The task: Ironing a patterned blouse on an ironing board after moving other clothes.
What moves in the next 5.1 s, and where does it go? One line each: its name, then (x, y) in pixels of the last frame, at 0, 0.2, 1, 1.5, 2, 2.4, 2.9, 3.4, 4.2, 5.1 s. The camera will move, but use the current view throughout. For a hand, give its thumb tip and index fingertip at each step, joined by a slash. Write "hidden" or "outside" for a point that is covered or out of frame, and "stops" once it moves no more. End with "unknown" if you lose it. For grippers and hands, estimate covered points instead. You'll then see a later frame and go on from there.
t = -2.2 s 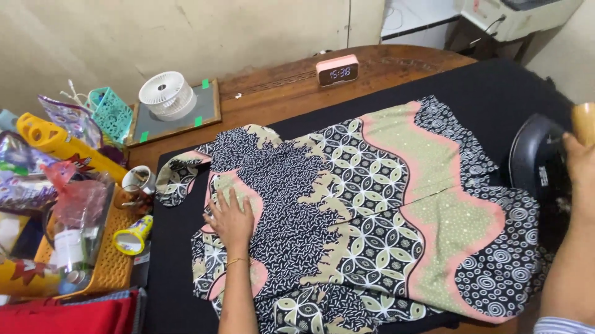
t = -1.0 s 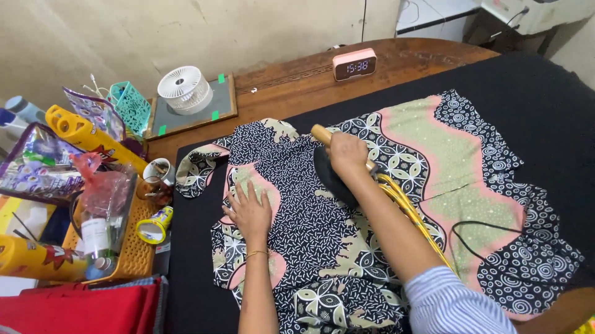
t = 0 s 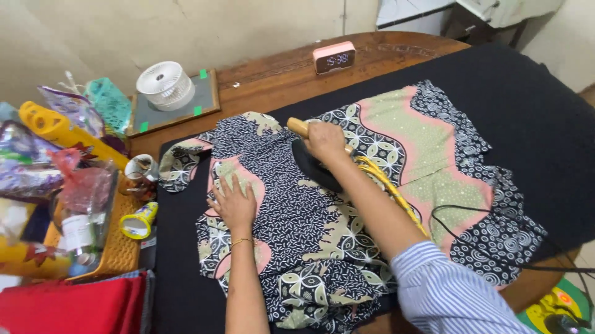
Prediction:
black steam iron with wooden handle: (318, 159) (319, 161) (263, 173) (249, 173) (270, 194) (245, 172) (246, 171) (303, 178) (347, 170) (399, 142)
patterned batik blouse: (339, 209) (339, 209) (337, 195) (333, 191) (338, 206) (335, 192) (336, 190) (343, 203) (347, 207) (350, 198)
left hand: (249, 185)/(233, 175) (248, 185)/(231, 175) (209, 190)/(207, 198) stops
right hand: (306, 140)/(313, 133) (307, 146)/(312, 137) (250, 158)/(252, 155) (237, 158)/(239, 154) (254, 190)/(256, 182) (233, 155)/(235, 154) (236, 159)/(236, 154) (292, 169)/(290, 163) (337, 154)/(336, 150) (393, 122)/(397, 118)

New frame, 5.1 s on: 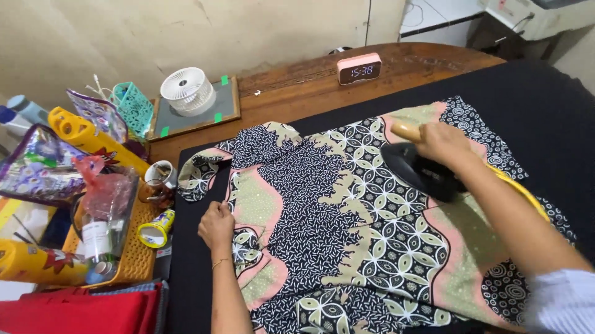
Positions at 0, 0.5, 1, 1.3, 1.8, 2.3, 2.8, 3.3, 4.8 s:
black steam iron with wooden handle: (426, 163) (465, 136) (479, 142) (522, 155) (555, 155) stops
patterned batik blouse: (372, 221) (375, 221) (374, 221) (370, 222) (371, 220) (376, 223) (371, 224) (373, 226) (375, 233)
left hand: (224, 203)/(222, 210) (224, 204)/(221, 211) (225, 203)/(220, 211) (223, 204)/(220, 211) (226, 205)/(222, 210) (286, 273)/(285, 264) outside/(340, 333) outside/(308, 331) outside/(250, 331)
right hand: (421, 143)/(425, 139) (465, 115)/(472, 110) (482, 122)/(488, 114) (521, 133)/(530, 125) (546, 135)/(575, 109) (493, 207)/(492, 199) (505, 200)/(506, 189) (496, 203)/(504, 199) outside

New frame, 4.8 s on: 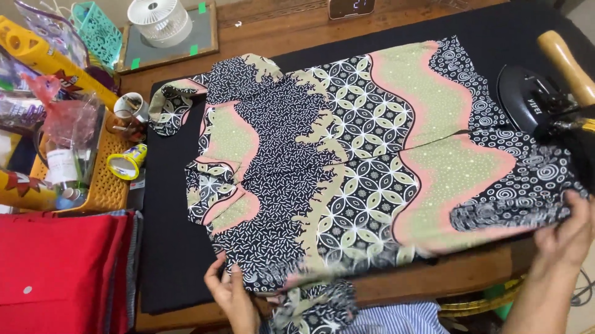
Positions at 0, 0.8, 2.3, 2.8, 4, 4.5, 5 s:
patterned batik blouse: (349, 172) (346, 171) (349, 169) (349, 170) (339, 164) (342, 183) (343, 190)
left hand: (236, 267)/(223, 257) (234, 266)/(210, 257) (252, 206)/(239, 192) (224, 181)/(219, 180) (188, 131)/(182, 134) (209, 228)/(206, 233) (212, 232)/(211, 242)
right hand: (577, 198)/(576, 188) (537, 200)/(548, 184) (477, 126)/(474, 120) (489, 122)/(491, 119) (462, 92)/(471, 87) (522, 217)/(559, 217) (550, 226)/(567, 230)

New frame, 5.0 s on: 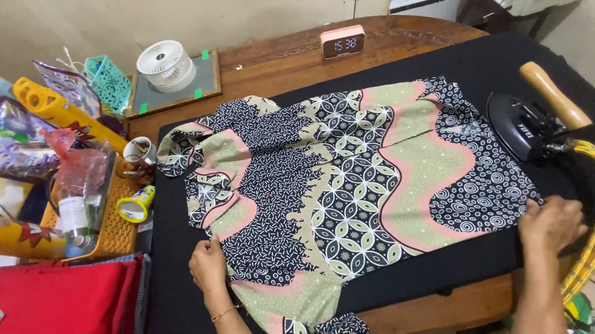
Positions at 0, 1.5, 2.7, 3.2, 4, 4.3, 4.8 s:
left hand: (215, 236)/(214, 248) (240, 230)/(221, 217) stops
right hand: (530, 204)/(546, 206) (358, 203)/(359, 174) (462, 145)/(468, 130) (475, 144)/(483, 139) (446, 134)/(444, 129) (451, 137)/(453, 124) (432, 143)/(442, 129)

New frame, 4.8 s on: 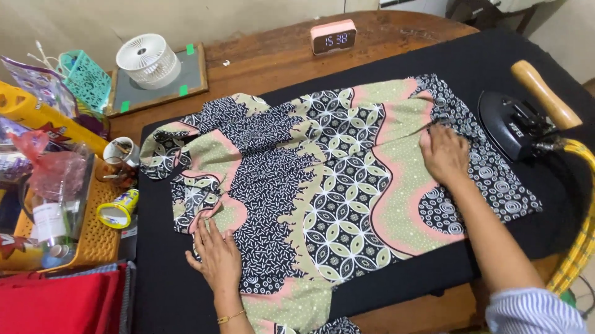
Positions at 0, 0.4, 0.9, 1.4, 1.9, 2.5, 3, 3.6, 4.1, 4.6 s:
black steam iron with wooden handle: (521, 118) (521, 118) (513, 119) (509, 126) (343, 235) (258, 212) (247, 239) (289, 272) (353, 184) (472, 149)
left hand: (229, 232)/(210, 220) (229, 232)/(210, 220) (228, 233)/(209, 220) (227, 233)/(208, 220) (203, 239)/(195, 232) (195, 226)/(189, 234) (194, 230)/(189, 236) stops
right hand: (423, 141)/(432, 127) (431, 124)/(435, 107) (515, 83)/(535, 70) (513, 109)/(528, 93) (342, 213)/(340, 207) (253, 197)/(253, 193) (243, 220)/(244, 221) (283, 261)/(280, 254) (355, 173)/(360, 164) (482, 129)/(494, 124)

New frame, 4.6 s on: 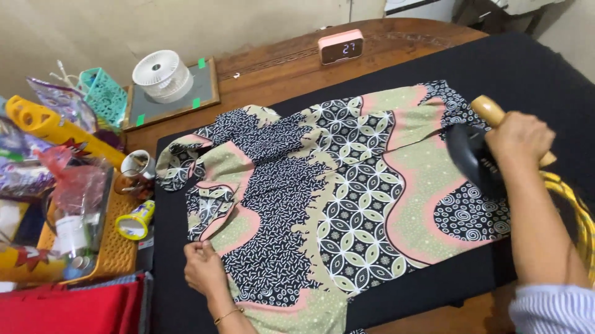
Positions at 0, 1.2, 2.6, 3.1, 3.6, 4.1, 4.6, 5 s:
black steam iron with wooden handle: (488, 153) (362, 272) outside stops
patterned batik blouse: (339, 198) (342, 193) (340, 196) (341, 198) (334, 199) (359, 246) (328, 216) (338, 241)
left hand: (208, 242)/(203, 248) (205, 241)/(202, 247) (205, 244)/(199, 250) (212, 249)/(215, 253) (197, 268)/(200, 268) (154, 276)/(155, 274) (211, 190)/(210, 192) (153, 284)/(159, 271)
right hand: (498, 132)/(510, 127) (343, 263)/(339, 256) (516, 125)/(527, 112) (459, 149)/(505, 139) (450, 170)/(464, 160) (561, 141)/(555, 132) (492, 140)/(488, 142) (559, 155)/(538, 158)

